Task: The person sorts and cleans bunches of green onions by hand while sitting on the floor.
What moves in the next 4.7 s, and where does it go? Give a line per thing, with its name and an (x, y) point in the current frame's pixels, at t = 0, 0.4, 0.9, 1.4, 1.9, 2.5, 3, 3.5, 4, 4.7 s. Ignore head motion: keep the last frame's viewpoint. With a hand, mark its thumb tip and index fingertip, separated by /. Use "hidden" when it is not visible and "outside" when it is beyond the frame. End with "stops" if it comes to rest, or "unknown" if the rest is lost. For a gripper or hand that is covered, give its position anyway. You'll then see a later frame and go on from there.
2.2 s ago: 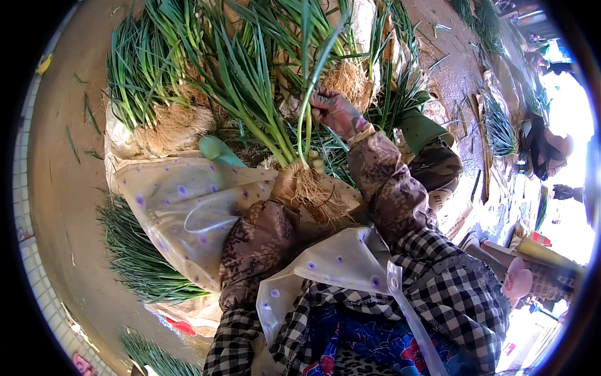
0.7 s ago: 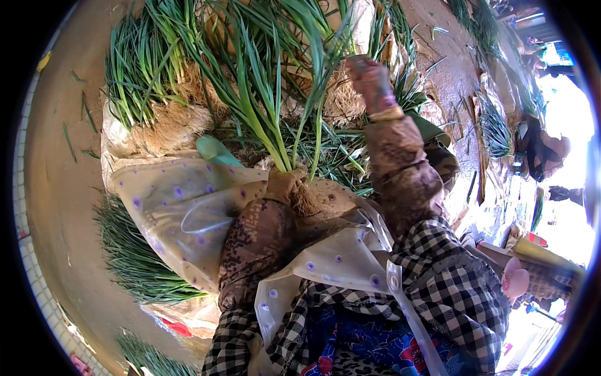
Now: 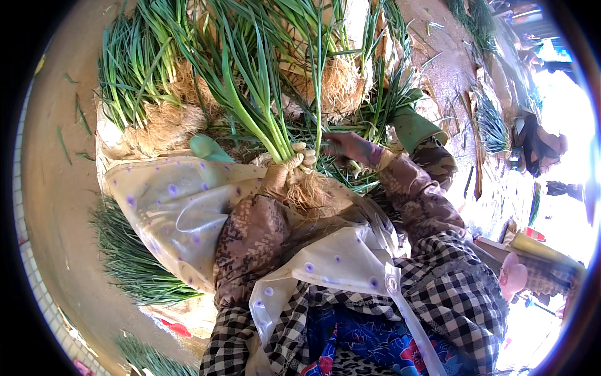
bunch of green onions: (260, 120) (237, 109) (250, 115) (260, 113) (239, 103) (223, 99) (234, 103) (234, 110) (230, 113) (228, 119)
thin green onion: (319, 103) (332, 78) (285, 93) (272, 99) (374, 96) hidden hidden hidden hidden hidden
thick green onion: hidden hidden hidden hidden hidden hidden (330, 31) (287, 79) (284, 83) (278, 86)
left hand: (300, 156)/(302, 143) (274, 141)/(278, 123) (287, 142)/(294, 132) (304, 155)/(309, 147) (262, 137)/(276, 124) (259, 135)/(266, 126) (274, 135)/(282, 126) (279, 141)/(284, 140) (270, 142)/(278, 140) (282, 151)/(282, 149)
right hand: (327, 147)/(322, 148) (328, 101)/(329, 103) (294, 102)/(284, 102) (291, 131)/(291, 126) (373, 96)/(371, 96) (341, 78)/(357, 62) (369, 65)/(364, 59) (313, 118)/(306, 114) (307, 183)/(299, 180) (308, 136)/(308, 136)

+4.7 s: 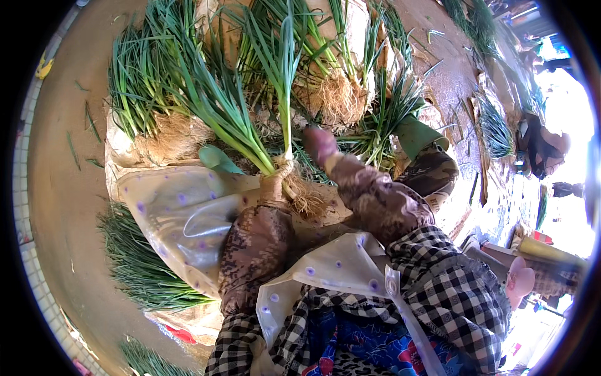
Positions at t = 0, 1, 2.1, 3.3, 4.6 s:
bunch of green onions: (237, 130) (236, 132) (247, 128) (233, 126) (257, 121)
thick green onion: (285, 99) (288, 101) (269, 105) hidden hidden
large clump of green onions: (317, 52) (317, 52) (317, 52) (343, 21) (292, 96)
left hand: (289, 161)/(289, 159) (280, 160)/(288, 154) (279, 151)/(283, 147) (272, 151)/(276, 136) (282, 148)/(296, 143)
right hand: (314, 147)/(314, 147) (310, 135)/(309, 135) (298, 162)/(298, 155) (405, 48)/(395, 45) (318, 133)/(309, 133)

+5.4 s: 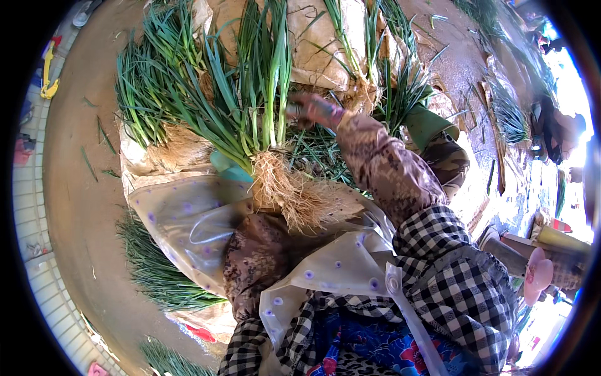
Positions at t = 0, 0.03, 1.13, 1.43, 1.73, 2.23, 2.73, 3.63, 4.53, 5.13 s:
bunch of green onions: (244, 122) (244, 122) (252, 132) (265, 130) (267, 125) (271, 131) (272, 127) (273, 130) (265, 123) (266, 126)
left hand: (272, 164)/(282, 154) (271, 164)/(282, 155) (293, 157)/(290, 146) (305, 158)/(307, 152) (301, 159)/(305, 154) (305, 157)/(309, 155) (306, 160)/(311, 151) (303, 161)/(307, 153) (284, 162)/(298, 149) (297, 168)/(302, 155)
right hand: (286, 111)/(287, 109) (288, 119)/(289, 117) (291, 120)/(289, 94) (315, 122)/(314, 112) (334, 111)/(332, 112) (355, 110)/(353, 113) (330, 136)/(336, 134) (388, 89)/(391, 93) (335, 155)/(330, 164) (398, 120)/(395, 127)

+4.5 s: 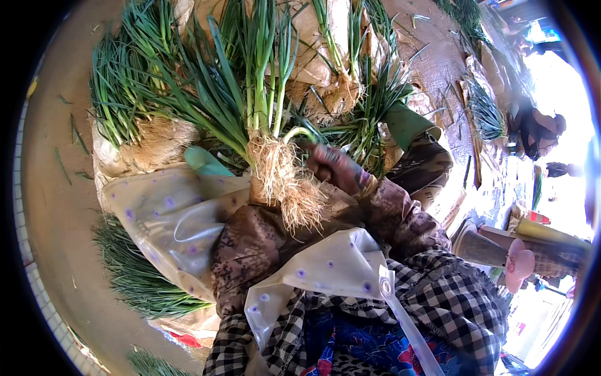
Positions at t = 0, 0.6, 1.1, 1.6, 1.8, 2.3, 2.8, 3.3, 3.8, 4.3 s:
bunch of green onions: (244, 118) (244, 122) (245, 125) (247, 127) (233, 133) (241, 127) (247, 126) (260, 122) (251, 124) (246, 127)
left hand: (264, 159)/(278, 145) (276, 165)/(281, 152) (283, 159)/(286, 155) (284, 159)/(286, 157) (276, 163)/(278, 156) (280, 161)/(281, 155) (282, 160)/(286, 155) (294, 156)/(293, 150) (285, 156)/(289, 152) (274, 156)/(277, 150)
right hand: (318, 151)/(312, 160) (378, 116)/(375, 123) (288, 122)/(284, 103) (357, 148)/(351, 145) (307, 140)/(301, 121) (308, 143)/(307, 150) (284, 99)/(292, 85) (294, 119)/(292, 115) (366, 153)/(368, 137) (316, 208)/(312, 214)

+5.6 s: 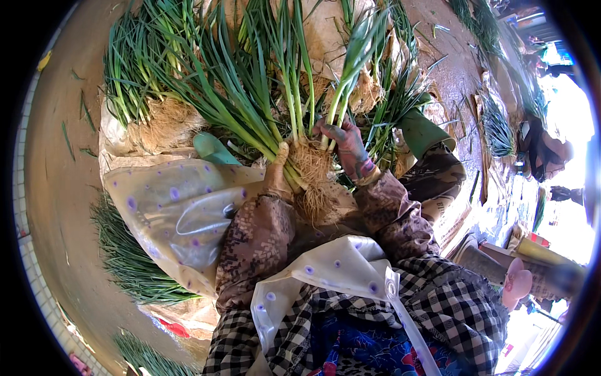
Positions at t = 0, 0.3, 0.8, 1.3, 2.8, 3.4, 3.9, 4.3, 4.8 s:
bunch of green onions: (263, 124) (263, 123) (273, 120) (279, 123) (269, 125) (271, 122) (270, 122) (266, 116) (272, 119)
left hand: (285, 143)/(298, 139) (299, 149)/(300, 147) (303, 154)/(305, 154) (304, 157)/(305, 156) (313, 166)/(314, 164) (308, 158)/(312, 154) (306, 160)/(311, 155) (304, 157)/(307, 146) (311, 159)/(314, 153)
right hand: (325, 125)/(321, 123) (322, 132)/(318, 131) (328, 139)/(317, 136) (320, 148)/(314, 145) (282, 119)/(290, 112) (430, 112)/(430, 108) (314, 143)/(314, 139) (344, 126)/(347, 123) (305, 122)/(305, 114)

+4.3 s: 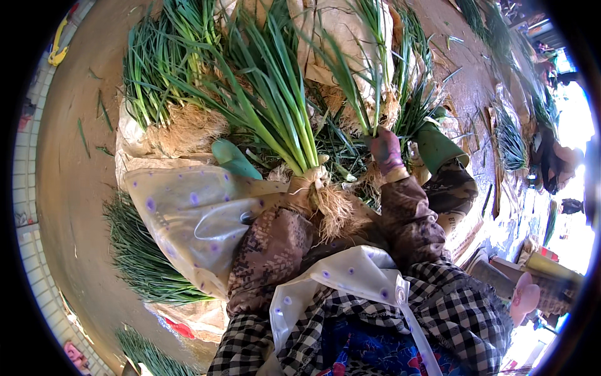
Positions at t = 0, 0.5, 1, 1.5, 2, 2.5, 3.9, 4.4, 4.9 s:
bunch of green onions: (285, 127) (291, 130) (286, 135) (274, 116) (256, 116) (257, 129) (260, 124) (258, 127) (255, 131)
small clump of green onions: (381, 52) (381, 52) (381, 52) (381, 52) (378, 45) (318, 101) (335, 105) (325, 107) (321, 109)
left hand: (320, 167)/(324, 158) (328, 169)/(330, 164) (324, 174)/(327, 172) (305, 161)/(315, 143) (296, 159)/(300, 149) (302, 168)/(300, 160) (302, 160)/(301, 160) stops
right hand: (360, 138)/(362, 135) (323, 134)/(323, 125) (343, 102)/(345, 102) (421, 127)/(422, 120) (369, 104)/(372, 99) (329, 138)/(327, 135) (353, 125)/(358, 103) (356, 180)/(351, 166) (344, 220)/(347, 220)

